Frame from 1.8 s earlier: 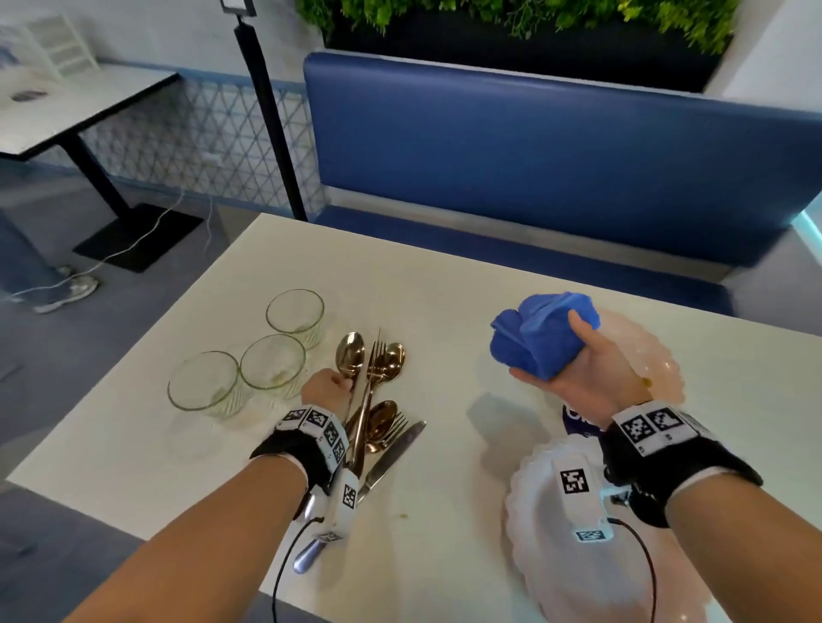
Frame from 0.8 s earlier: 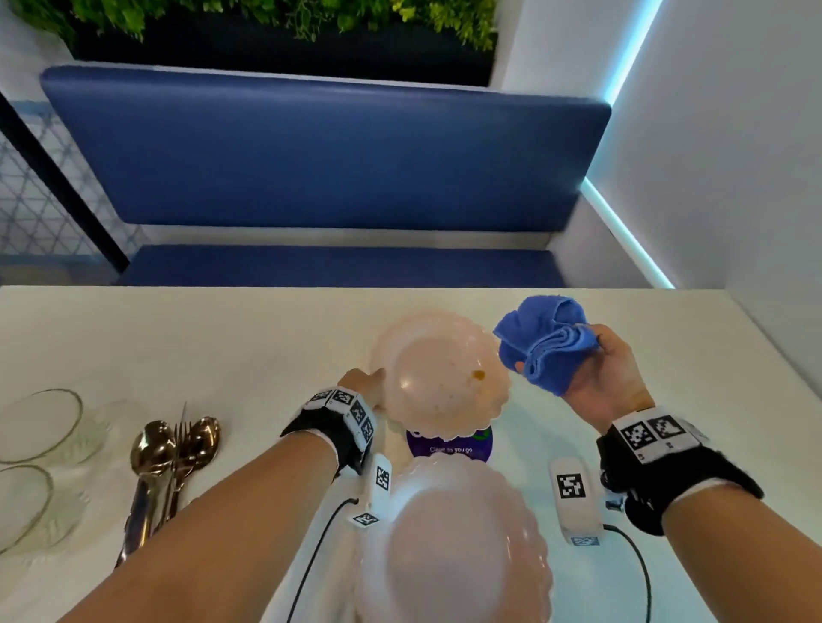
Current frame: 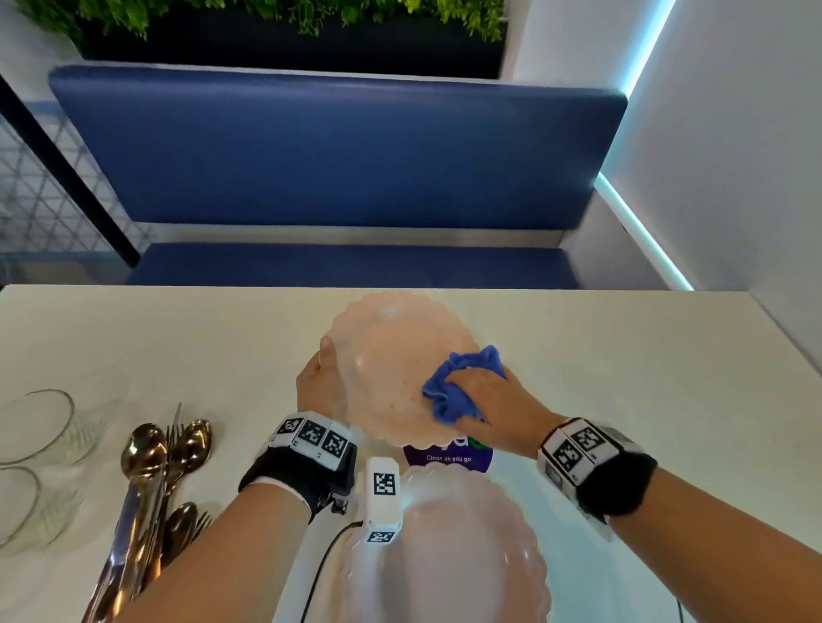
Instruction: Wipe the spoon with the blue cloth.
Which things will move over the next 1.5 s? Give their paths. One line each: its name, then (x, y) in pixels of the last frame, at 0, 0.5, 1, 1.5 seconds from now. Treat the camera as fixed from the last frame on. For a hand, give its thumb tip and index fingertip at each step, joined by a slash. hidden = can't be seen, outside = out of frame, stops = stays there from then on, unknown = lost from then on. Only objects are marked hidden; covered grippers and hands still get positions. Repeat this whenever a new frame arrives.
blue cloth: (457, 383) (384, 387) (374, 421) (477, 446)
pink scalloped plate: (402, 367) (352, 545) hidden hidden
left hand: (324, 336)/(339, 341) (326, 329)/(357, 355) (333, 341)/(370, 357) (306, 344)/(345, 362)
right hand: (450, 413)/(437, 400) (369, 412)/(365, 352) (353, 458)/(349, 391) (457, 469)/(453, 418)

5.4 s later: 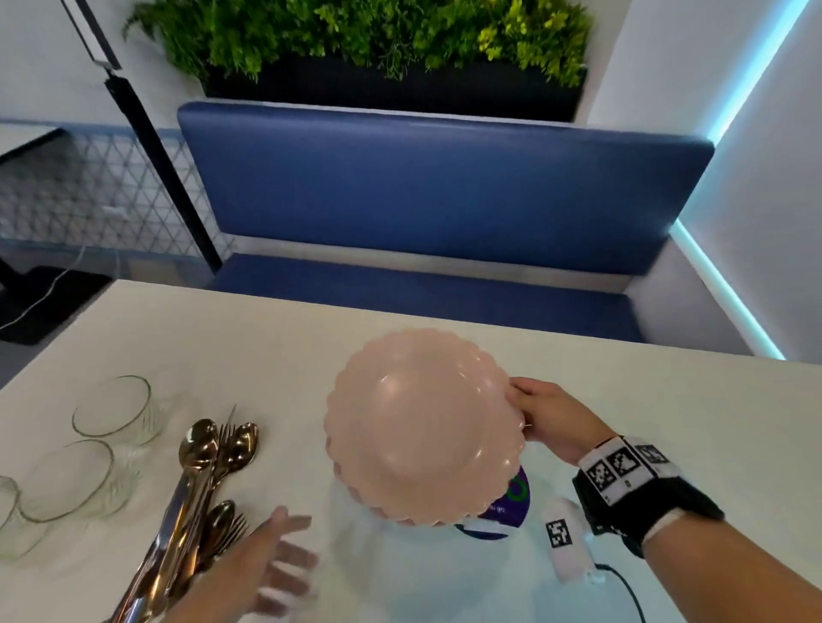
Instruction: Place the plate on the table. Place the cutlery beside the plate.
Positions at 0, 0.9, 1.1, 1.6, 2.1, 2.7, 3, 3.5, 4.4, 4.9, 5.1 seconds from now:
pink scalloped plate: (424, 424) (398, 350) (392, 360) (372, 361) stops
pink scalloped plate: hidden (253, 350) (286, 354) (420, 356) (550, 384) (647, 393) (655, 391) stops
pink scalloped plate: hidden hidden hidden hidden (478, 406) (491, 414) (520, 434) (530, 509) outside stops
bunch of gold cutlery: (190, 514) (190, 514) (190, 514) (190, 514) (190, 514) (190, 514) (190, 514) (190, 514) (190, 514) (197, 492) (191, 509)
table knife: hidden hidden hidden hidden hidden hidden (214, 572) (214, 572) (214, 572) (232, 595) (236, 591)
left hand: (284, 492)/(324, 513) (171, 368)/(176, 375) (202, 363)/(215, 371) (338, 337)/(349, 342) (446, 364)/(437, 368) (431, 391)/(419, 399) (451, 383)/(442, 407) unknown
right hand: (504, 388)/(482, 393) (445, 369)/(435, 360) (430, 372)/(419, 366) (511, 339)/(495, 341) (652, 399)/(635, 394) (717, 443)/(711, 434) (688, 412)/(677, 403) unknown

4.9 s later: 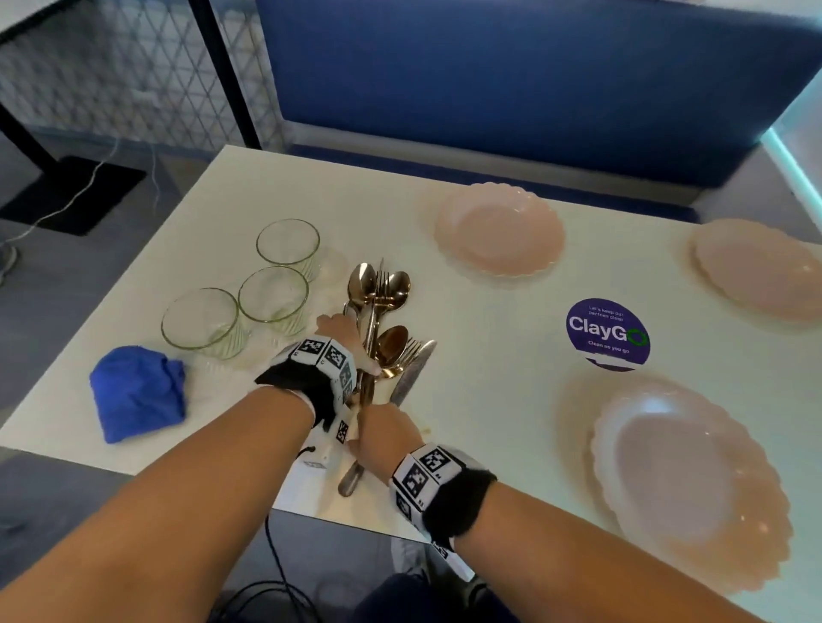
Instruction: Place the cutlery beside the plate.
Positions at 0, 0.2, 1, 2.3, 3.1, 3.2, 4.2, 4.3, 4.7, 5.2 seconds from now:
bunch of gold cutlery: (370, 321) (366, 334) (371, 344) (690, 325) (725, 347) (733, 350) (781, 350) (789, 350) (804, 331) (811, 328)
table knife: (392, 409) (391, 408) (387, 410) outside (789, 497) (797, 504) (810, 495) stops
left hand: (381, 368)/(342, 328) (361, 385)/(332, 342) (351, 386)/(332, 354) (723, 371)/(702, 363) (760, 379)/(769, 384) (766, 385)/(774, 385) outside/(810, 372) outside outside outside
right hand: (361, 432)/(362, 435) (370, 431)/(372, 429) (363, 436)/(382, 409) outside (819, 527)/(800, 513) outside/(804, 519) (813, 380)/(797, 385) (821, 377)/(811, 384) outside outside

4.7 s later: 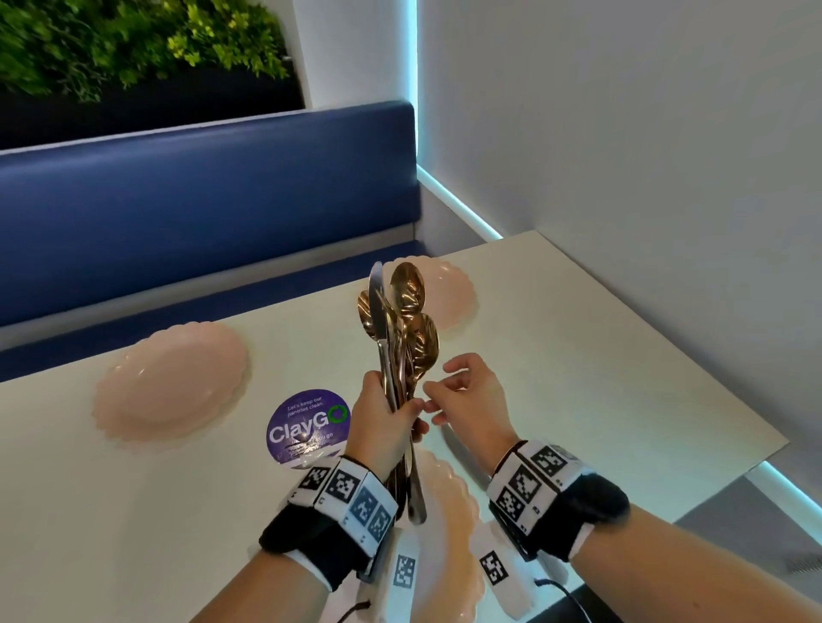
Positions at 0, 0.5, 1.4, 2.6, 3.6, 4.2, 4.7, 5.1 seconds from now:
bunch of gold cutlery: (399, 366) (400, 361) (362, 395) (314, 401) (38, 526) (53, 507) (100, 388) (94, 383)
gold spoon: (417, 372) (423, 378) (523, 480) (461, 524) (461, 524) (461, 524) hidden hidden
gold fork: hidden hidden hidden (352, 414) (293, 600) (288, 568) stops
table knife: hidden hidden hidden hidden (11, 543) (30, 519) (58, 399) (36, 368)
left hand: (417, 398)/(405, 386) (417, 388)/(407, 379) (382, 415)/(374, 399) (345, 416)/(332, 395) (70, 550)/(55, 535) (85, 531)/(71, 513) (140, 436)/(130, 425) (104, 420)/(95, 409)
right hand: (431, 381)/(435, 372) (421, 377)/(416, 396) (509, 462)/(515, 475) (340, 410)/(336, 420) (258, 577)/(273, 570) (216, 518)/(229, 506) (64, 423)/(59, 425) (44, 405)/(40, 413)

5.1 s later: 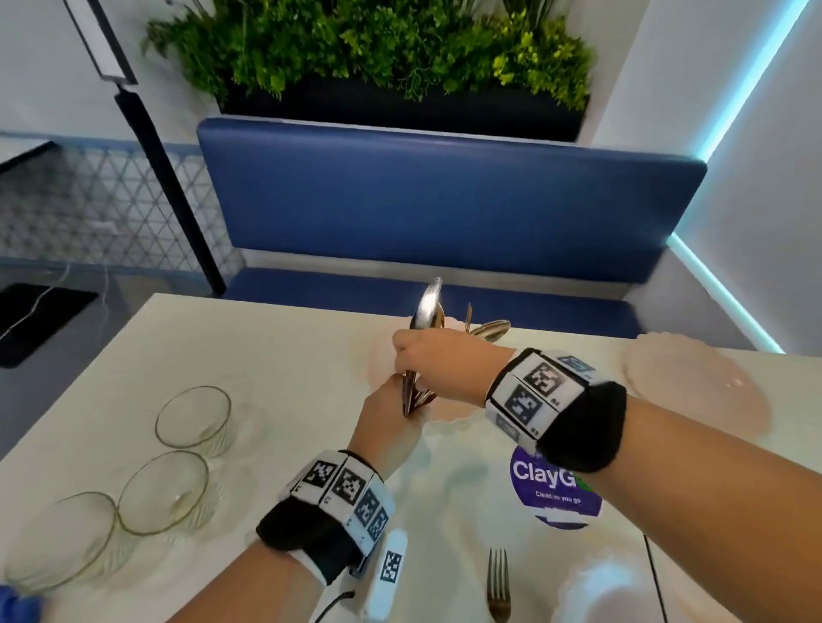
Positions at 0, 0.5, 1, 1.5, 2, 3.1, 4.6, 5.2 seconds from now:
bunch of gold cutlery: (430, 360) (333, 357) (271, 311) (275, 301) (283, 306) (304, 324) (315, 340) (273, 332)
table knife: (420, 337) (365, 250) (344, 379) (346, 374) (349, 372) stops
gold spoon: hidden (351, 344) (278, 295) (281, 287) (289, 291) (318, 305) (340, 331) (352, 293)
left hand: (432, 397)/(419, 382) (337, 390)/(336, 385) (284, 319)/(289, 316) (288, 315)/(292, 311) (293, 319)/(298, 315) (318, 331)/(322, 328) (330, 342)/(338, 345) (286, 334)/(292, 330)
right hand: (412, 370)/(397, 372) (394, 251)/(397, 246) (344, 346)/(353, 347) (348, 338)/(357, 340) (349, 338)/(354, 339) (320, 309)/(315, 306) (327, 332)/(332, 305) (353, 301)/(343, 296)

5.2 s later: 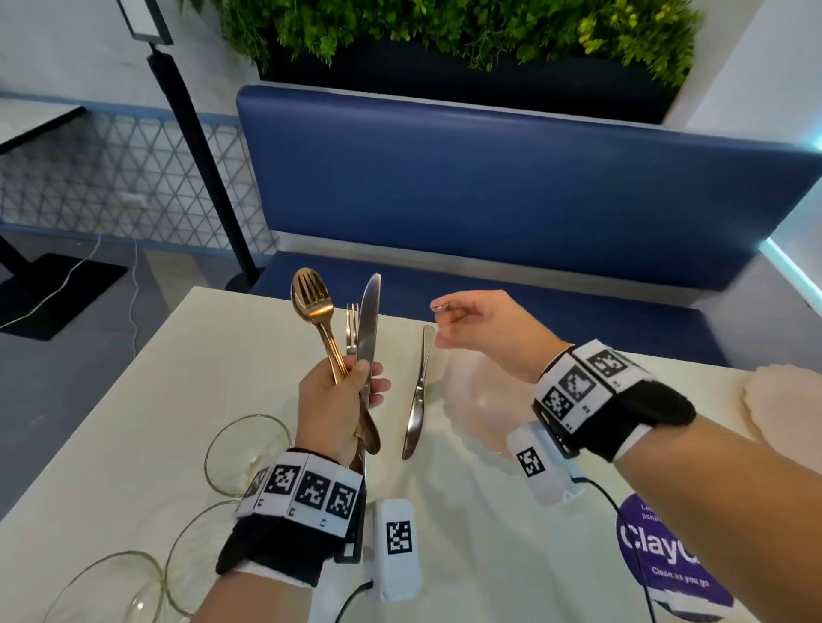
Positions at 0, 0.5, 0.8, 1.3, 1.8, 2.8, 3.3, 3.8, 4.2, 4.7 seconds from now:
bunch of gold cutlery: (347, 360) (323, 358) (325, 355) (334, 358) (343, 362) (711, 419) (645, 392) (532, 358) (516, 356) (559, 377)
gold spoon: (443, 315) (393, 372) (393, 379) (396, 378) (403, 373) stops
gold fork: hidden hidden hidden hidden hidden (725, 480) (708, 471) (706, 413) (749, 392) (613, 427)
left hand: (361, 362)/(371, 360) (338, 352)/(349, 350) (338, 353)/(350, 349) (346, 356)/(357, 353) (358, 357)/(367, 353) (719, 400)/(744, 403) (649, 377)/(655, 363) (550, 349)/(552, 358) (519, 347)/(535, 346) (563, 353)/(566, 346)
right hand: (444, 324)/(430, 316) (381, 354)/(388, 358) (389, 364)/(391, 364) (397, 346)/(405, 336) (401, 333)/(400, 333) (766, 453)/(727, 462) (706, 511)/(688, 485) (786, 457)/(783, 450) (758, 334)/(752, 343) (608, 384)/(617, 370)

